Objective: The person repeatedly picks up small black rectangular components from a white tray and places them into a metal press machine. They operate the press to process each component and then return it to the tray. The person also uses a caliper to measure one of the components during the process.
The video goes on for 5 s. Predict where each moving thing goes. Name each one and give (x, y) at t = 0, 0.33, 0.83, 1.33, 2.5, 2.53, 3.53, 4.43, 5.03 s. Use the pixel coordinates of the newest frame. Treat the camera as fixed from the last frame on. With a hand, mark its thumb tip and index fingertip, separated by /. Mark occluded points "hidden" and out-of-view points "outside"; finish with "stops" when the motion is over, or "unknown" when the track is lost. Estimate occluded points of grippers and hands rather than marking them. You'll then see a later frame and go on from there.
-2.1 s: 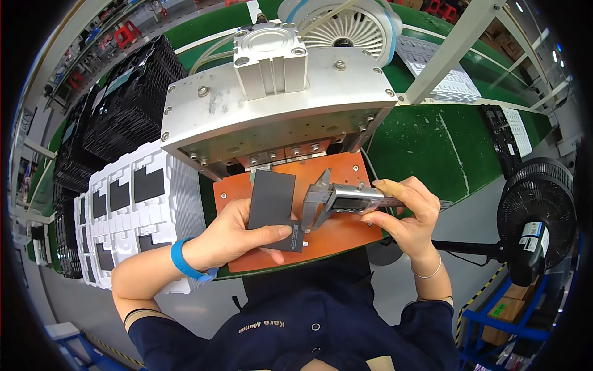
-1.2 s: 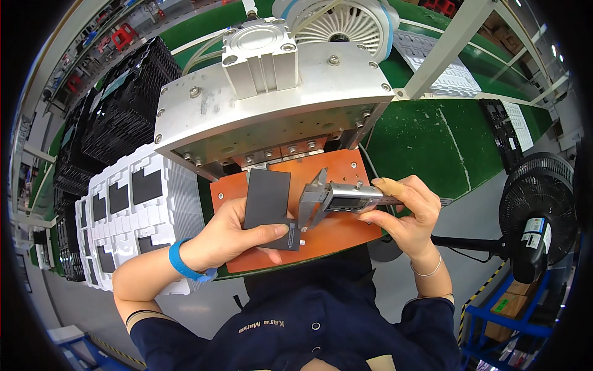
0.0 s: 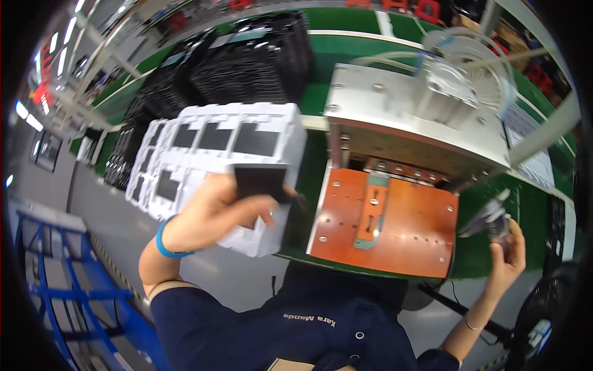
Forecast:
black L-shaped component: (259, 184) (199, 198) (194, 197) stops
black L-shaped component: (246, 223) (246, 223) (249, 211) (272, 221) (396, 229) (396, 228) (398, 226) stops
black L-shaped component: (168, 185) (168, 185) (168, 185) (168, 185) (161, 179) (170, 176) (217, 164) stops
left hand: (264, 206)/(280, 195) (183, 210)/(191, 187) (245, 223)/(244, 206) (289, 213)/(261, 201) (156, 150)/(151, 163) (166, 146)/(160, 160) (349, 285)/(376, 243) (355, 276)/(384, 237) (354, 276)/(384, 239)
right hand: (491, 242)/(511, 221) (500, 224)/(508, 221) (495, 221)/(503, 220) (413, 256)/(413, 245) (405, 217)/(404, 206) (405, 218)/(402, 206) (400, 256)/(410, 230) (405, 239)/(413, 216) (404, 241)/(413, 217)

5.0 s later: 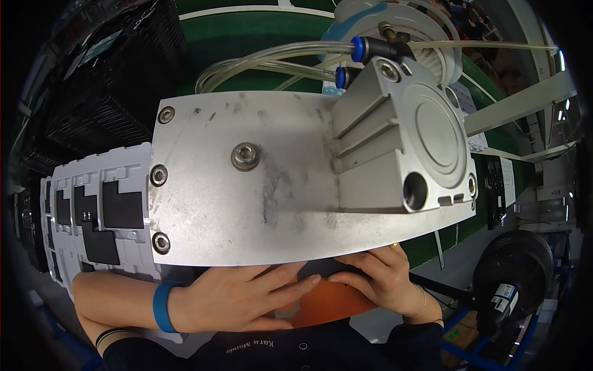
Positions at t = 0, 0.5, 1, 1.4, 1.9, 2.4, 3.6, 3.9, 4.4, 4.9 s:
black L-shaped component: (322, 267) (337, 265) (61, 265) (75, 272) (78, 282) hidden (72, 273) stops
black L-shaped component: (99, 244) (99, 244) (99, 244) (100, 239) (104, 239) (202, 308) (316, 274) (330, 276) (322, 250) (323, 266)
left hand: (288, 329)/(308, 284) (291, 322)/(304, 278) (54, 259)/(47, 240) (79, 270)/(71, 258) (82, 275)/(75, 261) (100, 301)/(85, 281) (288, 333)/(309, 291) (289, 337)/(310, 292) (295, 326)/(308, 272) (290, 326)/(306, 279)
right hand: (332, 278)/(338, 256) (346, 282)/(356, 261) (157, 289)/(131, 260) (127, 249)/(109, 232) (125, 251)/(109, 233) (254, 306)/(236, 306) (324, 260)/(308, 244) (336, 291)/(343, 266) (332, 273)/(336, 253) (333, 277)/(336, 256)

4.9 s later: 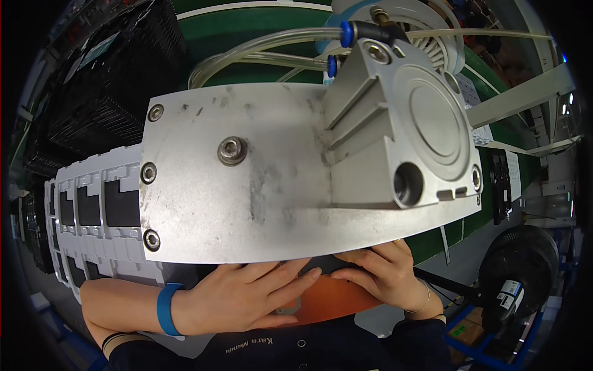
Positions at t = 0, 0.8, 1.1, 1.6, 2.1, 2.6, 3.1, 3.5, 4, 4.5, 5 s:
black L-shaped component: (324, 263) (331, 267) (328, 270) hidden hidden hidden (327, 261) (332, 259) outside (117, 351) (117, 351)
left hand: (292, 323)/(308, 276) (291, 322)/(309, 278) (292, 320)/(310, 276) (291, 318)/(314, 276) (291, 319)/(313, 277) (292, 319)/(313, 276) (293, 320)/(312, 275) (296, 317)/(315, 274) (235, 337)/(225, 318) (104, 277)/(88, 270) (70, 242)/(71, 242)
right hand: (335, 275)/(339, 253) (335, 278)/(337, 253) (335, 276)/(337, 253) (335, 278)/(340, 254) (335, 278)/(339, 254) (335, 277)/(340, 254) (335, 275)/(337, 253) (338, 271)/(341, 251) (303, 343)/(322, 311) (208, 326)/(177, 317) (193, 324)/(159, 308)

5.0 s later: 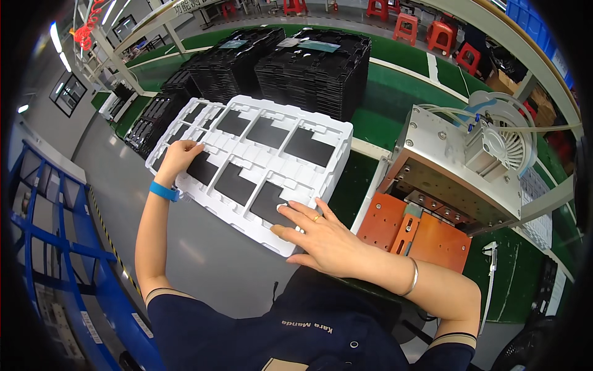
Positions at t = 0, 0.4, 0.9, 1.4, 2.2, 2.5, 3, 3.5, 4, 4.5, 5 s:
white plastic tray: (253, 158) (251, 154) (232, 150) (161, 140) (199, 135) (196, 135) (184, 136) stops
black L-shaped component: hidden hidden (318, 152) (318, 152) (318, 152) (312, 148) (311, 147) (380, 225) (420, 258) stops
black L-shaped component: hidden hidden hidden (233, 126) (233, 126) (233, 126) (243, 129) (243, 130) (276, 159) stops
left hand: (202, 147)/(197, 149) (194, 127)/(195, 135) (176, 121)/(188, 122) (129, 170)/(137, 167) (175, 170)/(175, 171) (171, 168)/(171, 169) (247, 119)/(244, 114) (265, 103)/(250, 115) (364, 222)/(358, 210) (371, 302)/(405, 273) (372, 302)/(404, 271)
right hand: (289, 260)/(275, 229) (287, 260)/(277, 226) (301, 237)/(298, 226) (300, 238)/(296, 230) (326, 201)/(318, 179) (332, 162)/(330, 143) (314, 163)/(335, 143) (397, 238)/(402, 220) (429, 257)/(433, 248) (422, 256)/(423, 236) (420, 263)/(429, 242)

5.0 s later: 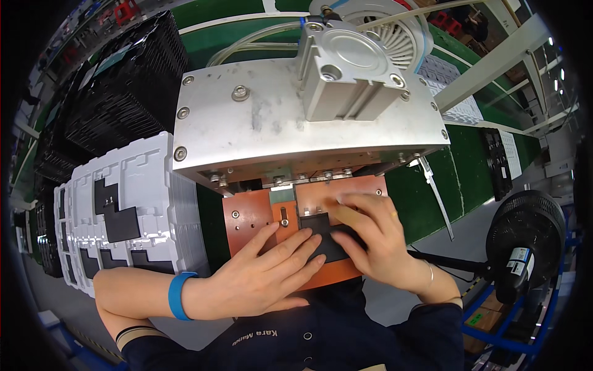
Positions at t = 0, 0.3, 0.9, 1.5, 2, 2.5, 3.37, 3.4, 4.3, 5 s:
black L-shaped component: (323, 238) (321, 229) (323, 217) (325, 222) (325, 244) (83, 200) (83, 206) stops
black L-shaped component: (120, 224) (120, 224) (120, 224) (120, 224) (120, 224) (116, 232) (287, 259) (313, 253) (317, 238) (322, 237)
left hand: (303, 305)/(316, 258) (306, 304)/(316, 248) (307, 287)/(312, 238) (303, 288)/(312, 240) (300, 265)/(294, 234) (74, 194)/(71, 185) (47, 229)/(61, 207) (43, 248)/(63, 236) (280, 369)/(280, 327) (269, 274)/(264, 267)
right hand: (331, 239)/(326, 215) (338, 254)/(338, 228) (336, 240)/(337, 213) (336, 239)/(336, 219) (334, 260)/(350, 235) (144, 243)/(131, 219) (319, 257)/(306, 239) (339, 251)/(329, 233) (326, 223)/(313, 205) (338, 262)/(340, 235)

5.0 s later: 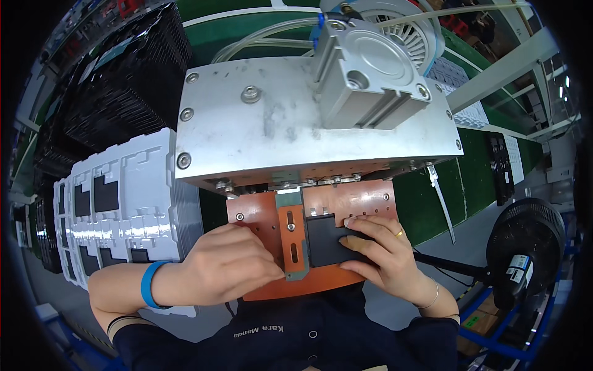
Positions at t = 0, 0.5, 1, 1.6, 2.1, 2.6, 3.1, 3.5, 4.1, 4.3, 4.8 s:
black L-shaped component: (328, 241) (325, 216) (325, 220) (326, 231) (327, 234) (326, 221) (338, 247) (187, 306) (133, 195) (139, 194) (106, 240)
left hand: (273, 278)/(268, 271) (270, 253)/(247, 254) (262, 239)/(218, 248) (257, 244)/(210, 250) (257, 246)/(209, 249) (255, 240)/(211, 240) (292, 278)/(260, 266) (199, 311)/(199, 294) (141, 181)/(119, 215) (144, 187)/(118, 216) (100, 301)/(92, 303)
right hand: (342, 266)/(346, 239) (339, 239)/(343, 215) (340, 242)/(343, 218) (339, 246)/(344, 223) (338, 245)/(343, 222) (339, 242)/(344, 221) (346, 260)/(359, 243) outside outside outside (203, 270)/(181, 275)

